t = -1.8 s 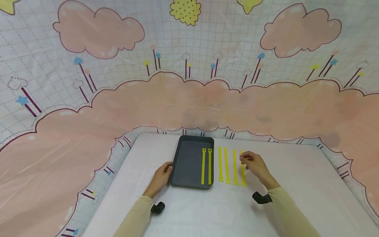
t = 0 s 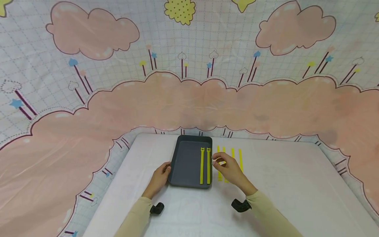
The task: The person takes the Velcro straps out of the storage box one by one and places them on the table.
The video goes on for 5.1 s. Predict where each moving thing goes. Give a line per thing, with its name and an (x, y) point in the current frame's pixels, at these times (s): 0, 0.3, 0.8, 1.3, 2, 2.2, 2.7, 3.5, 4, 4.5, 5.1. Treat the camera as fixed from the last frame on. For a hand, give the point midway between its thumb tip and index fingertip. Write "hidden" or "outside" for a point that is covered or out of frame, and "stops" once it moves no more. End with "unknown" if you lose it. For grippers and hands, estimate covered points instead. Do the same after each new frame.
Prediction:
right hand: (208, 160) (203, 162) (200, 165) (197, 167) (193, 164) (192, 163) (191, 163) (192, 163) (190, 165) stops

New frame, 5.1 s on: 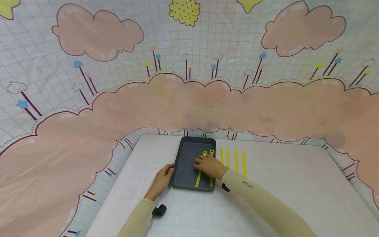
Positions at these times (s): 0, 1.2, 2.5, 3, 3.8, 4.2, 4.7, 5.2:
yellow Velcro strap: (201, 169) (199, 170) (198, 168) (200, 168) (197, 169) (196, 166) (198, 161) (200, 157)
right hand: (194, 168) (192, 170) (192, 168) (194, 163) (191, 167) (192, 164) (194, 160) (196, 158)

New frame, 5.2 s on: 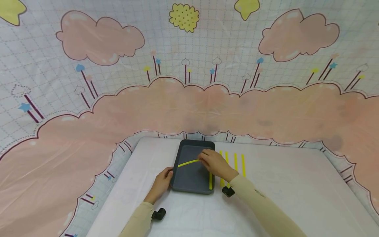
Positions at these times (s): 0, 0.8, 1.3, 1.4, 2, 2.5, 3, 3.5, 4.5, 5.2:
yellow Velcro strap: (199, 160) (204, 157) (210, 155) (212, 154) (221, 160) (231, 163) (243, 165) (249, 167) (252, 170) (251, 172)
right hand: (195, 161) (199, 158) (206, 155) (208, 155) (218, 160) (228, 163) (239, 163) (245, 166) (248, 170) (248, 171)

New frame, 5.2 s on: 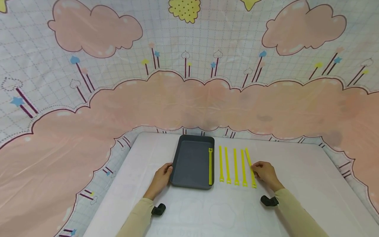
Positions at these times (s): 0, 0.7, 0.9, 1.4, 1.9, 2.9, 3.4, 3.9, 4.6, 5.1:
right hand: (248, 167) (247, 168) (247, 168) (248, 169) (248, 169) (249, 164) (248, 158) (242, 154) (232, 155) (222, 157)

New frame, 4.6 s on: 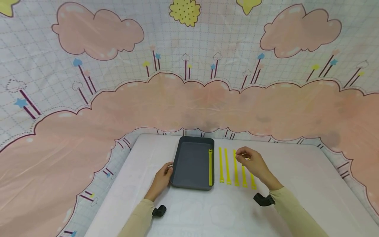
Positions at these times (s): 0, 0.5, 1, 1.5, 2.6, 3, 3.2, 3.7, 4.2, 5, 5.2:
right hand: (232, 156) (222, 158) (213, 162) (208, 166) (206, 170) (204, 171) (204, 171) (204, 173) (205, 173) stops

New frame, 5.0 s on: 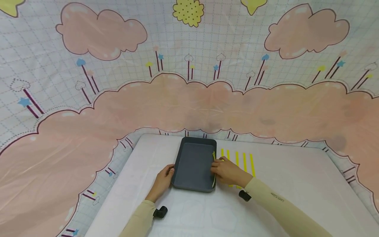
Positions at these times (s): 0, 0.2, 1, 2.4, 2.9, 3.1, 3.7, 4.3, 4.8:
yellow Velcro strap: (215, 169) (215, 170) (215, 166) (226, 160) (238, 160) (243, 161) (253, 162) (262, 165) (268, 169)
right hand: (210, 174) (210, 174) (207, 166) (221, 152) (233, 152) (238, 153) (248, 153) (257, 155) (263, 158)

